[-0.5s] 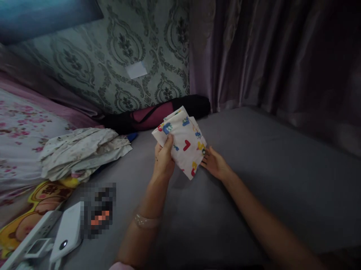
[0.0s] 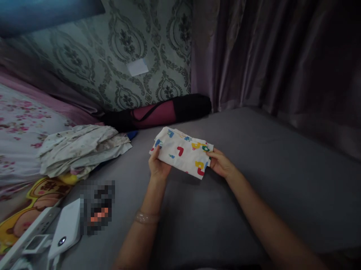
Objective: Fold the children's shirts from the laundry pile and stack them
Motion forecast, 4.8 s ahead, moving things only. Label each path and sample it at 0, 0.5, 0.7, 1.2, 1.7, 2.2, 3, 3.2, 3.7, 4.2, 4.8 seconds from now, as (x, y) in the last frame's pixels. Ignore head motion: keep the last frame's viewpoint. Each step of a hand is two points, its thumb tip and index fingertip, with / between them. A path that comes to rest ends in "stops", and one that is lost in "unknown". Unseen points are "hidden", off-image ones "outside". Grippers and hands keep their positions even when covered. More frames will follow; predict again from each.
white shirt with colorful letter print: (182, 152) (187, 164) (187, 165) (185, 166) (185, 166) (184, 167) (207, 155) (239, 133) (259, 129) stops
left hand: (161, 145)/(166, 139) (168, 161)/(165, 160) (163, 162)/(163, 159) (181, 165)/(177, 157) (176, 165)/(169, 158) (167, 164)/(162, 167) (188, 151)/(186, 150) (216, 140)/(217, 135) (218, 151)/(214, 146) stops
right hand: (207, 154)/(201, 146) (201, 149)/(200, 147) (204, 150)/(204, 149) (185, 165)/(181, 156) (192, 161)/(191, 152) (204, 154)/(208, 154) (222, 151)/(216, 147) (254, 132)/(246, 128) (277, 127)/(270, 123) unknown

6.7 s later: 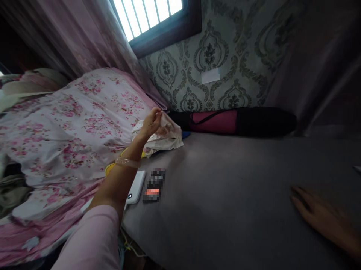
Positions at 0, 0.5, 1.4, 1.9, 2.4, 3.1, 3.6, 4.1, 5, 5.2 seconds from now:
pale pink long-sleeved child's shirt: (164, 128) (235, 199) (248, 195) (255, 193) (248, 194) (256, 199) (257, 200) (244, 156) (263, 139) (251, 135)
left hand: (161, 114)/(162, 114) (237, 154)/(237, 160) (232, 189)/(230, 179) (217, 173)/(213, 171) (218, 174)/(216, 176) (225, 181)/(225, 189) (226, 186)/(224, 186) (215, 127)/(213, 131) (218, 106)/(218, 110) (226, 112)/(225, 117)
right hand: (290, 196)/(286, 189) (249, 177)/(242, 167) (282, 164)/(279, 168) (300, 182)/(300, 175) (285, 186)/(280, 179) (286, 182)/(283, 180) (290, 179)/(285, 177) (292, 137)/(285, 133) (298, 108)/(294, 115) (301, 106)/(297, 114)

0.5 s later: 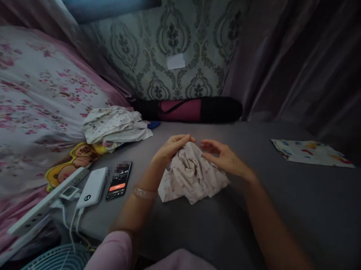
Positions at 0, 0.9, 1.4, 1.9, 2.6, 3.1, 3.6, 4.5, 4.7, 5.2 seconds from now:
pale pink long-sleeved child's shirt: (192, 174) (203, 166) (203, 160) (202, 160) (202, 162) (201, 167) (198, 138) (215, 121) (206, 118) (208, 116)
left hand: (192, 136)/(195, 141) (192, 166)/(192, 158) (178, 155)/(176, 154) (180, 156)/(179, 158) (185, 161)/(185, 168) (185, 165)/(185, 165) (172, 111)/(171, 116) (175, 90)/(176, 94) (183, 97)/(183, 101) (180, 92)/(182, 96)
right hand: (202, 154)/(199, 146) (225, 140)/(225, 144) (235, 151)/(236, 146) (227, 156)/(225, 152) (227, 153)/(227, 153) (229, 151)/(228, 150) (229, 117)/(227, 114) (234, 92)/(233, 99) (237, 91)/(235, 98) (238, 84)/(234, 90)

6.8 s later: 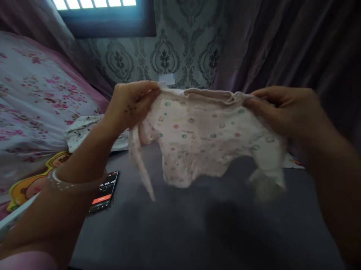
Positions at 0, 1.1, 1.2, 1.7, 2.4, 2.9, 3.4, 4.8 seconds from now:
pale pink long-sleeved child's shirt: (200, 135) (190, 178) (190, 177) (188, 172) (187, 173) (188, 174) (192, 172) (195, 170)
left hand: (159, 92)/(160, 91) (174, 148)/(174, 148) (175, 147)/(173, 146) (206, 156)/(208, 157) (213, 159)/(209, 152) (215, 159)/(208, 152) (164, 173)/(161, 168) (136, 152)/(131, 153)
right hand: (247, 99)/(243, 100) (204, 148)/(206, 151) (209, 145)/(209, 153) (228, 174)/(235, 177) (255, 174)/(250, 173) (265, 184)/(257, 183) (216, 171)/(215, 171) (165, 154)/(169, 149)

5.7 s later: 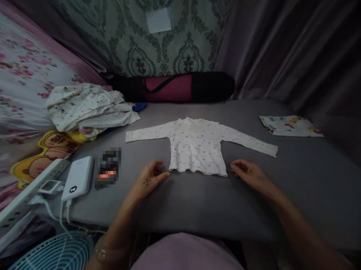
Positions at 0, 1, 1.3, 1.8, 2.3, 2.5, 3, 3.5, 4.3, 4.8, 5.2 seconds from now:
left hand: (168, 172)/(164, 165) (161, 166)/(168, 167) (158, 168)/(163, 171) (207, 134)/(213, 133) (223, 134)/(216, 126) (223, 134)/(217, 126) (186, 129)/(180, 123) (166, 125)/(168, 123) (170, 145)/(168, 147) (170, 146)/(170, 143) (170, 145)/(170, 145)
right hand: (230, 166)/(229, 167) (234, 175)/(222, 175) (232, 180)/(226, 182) (271, 144)/(272, 150) (277, 145)/(282, 147) (278, 148)/(280, 151) (196, 130)/(199, 123) (199, 134)/(199, 128) (225, 148)/(223, 149) (221, 150)/(222, 152) (219, 152)/(223, 155)

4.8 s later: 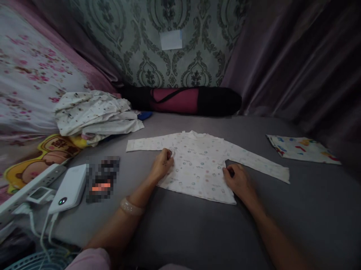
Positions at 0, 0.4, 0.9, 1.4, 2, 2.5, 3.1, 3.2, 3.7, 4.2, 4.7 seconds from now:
left hand: (170, 159)/(171, 156) (171, 158)/(171, 158) (174, 154)/(170, 162) (170, 165)/(165, 166) (188, 170)/(185, 157) (195, 161)/(190, 151) (194, 147)/(189, 139) (194, 148)/(189, 140) (178, 140)/(169, 134) (156, 141)/(145, 140) (145, 143)/(133, 141)
right hand: (225, 169)/(226, 171) (223, 170)/(227, 175) (223, 179)/(227, 184) (230, 193)/(231, 181) (217, 173)/(218, 159) (205, 165)/(208, 155) (203, 148)/(205, 140) (202, 149)/(205, 141) (217, 143)/(226, 139) (239, 152)/(248, 151) (274, 166)/(284, 167)

